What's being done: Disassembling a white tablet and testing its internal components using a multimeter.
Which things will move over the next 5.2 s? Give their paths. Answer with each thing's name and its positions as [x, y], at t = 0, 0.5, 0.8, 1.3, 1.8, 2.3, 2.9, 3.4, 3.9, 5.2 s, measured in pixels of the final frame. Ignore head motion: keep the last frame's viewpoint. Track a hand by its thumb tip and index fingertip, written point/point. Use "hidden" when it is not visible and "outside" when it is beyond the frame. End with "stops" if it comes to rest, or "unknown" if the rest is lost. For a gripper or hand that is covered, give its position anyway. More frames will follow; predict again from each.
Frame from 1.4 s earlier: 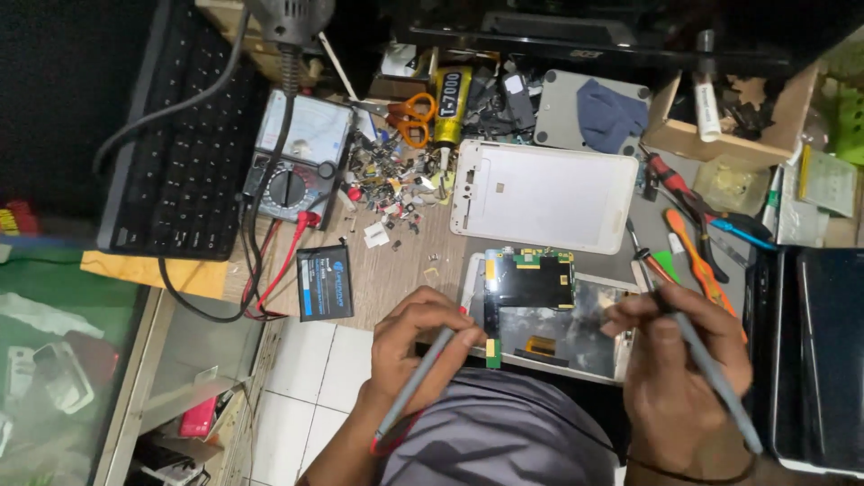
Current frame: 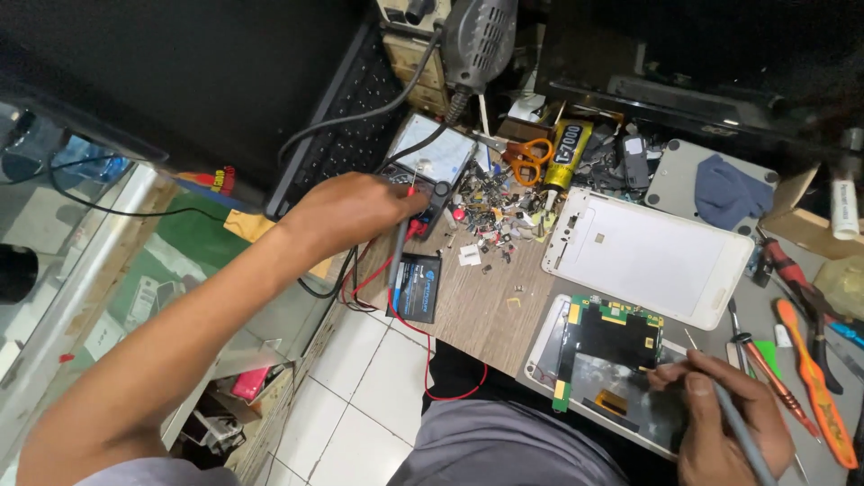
grey multimeter probe with red tip: [401, 240] [364, 301] [430, 351] [530, 374] [518, 368] [531, 371] [539, 375] stops
grey multimeter probe with black lead: [736, 421] [734, 442] [725, 418] [734, 424] [668, 392] [666, 428] [664, 403] [649, 401] stops
left hand: [375, 209]/[408, 203] [398, 274]/[378, 250] [468, 317]/[462, 295] [588, 357]/[571, 348] [568, 338]/[559, 335] [581, 343]/[570, 340] [590, 340]/[578, 336] [593, 340]/[580, 334] [592, 339]/[578, 335] [586, 334]/[581, 335]
right hand: [698, 365]/[699, 353] [687, 377]/[683, 362] [685, 363]/[688, 346] [678, 365]/[674, 343] [606, 369]/[638, 324] [609, 390]/[638, 347] [618, 349]/[620, 338] [609, 350]/[616, 341] stops

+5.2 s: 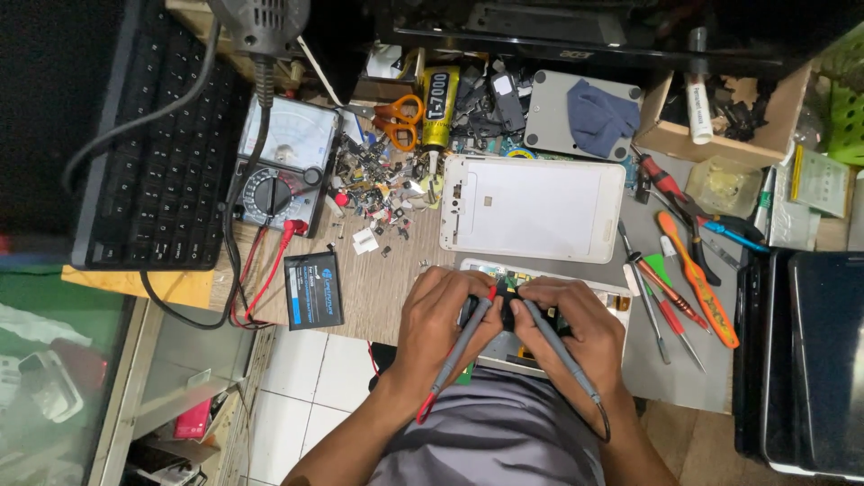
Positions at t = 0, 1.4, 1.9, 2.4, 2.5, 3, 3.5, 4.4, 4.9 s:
grey multimeter probe with red tip: [458, 350] [458, 351] [459, 351] [459, 351] [459, 351] [460, 350] [461, 351] [476, 356] [478, 357]

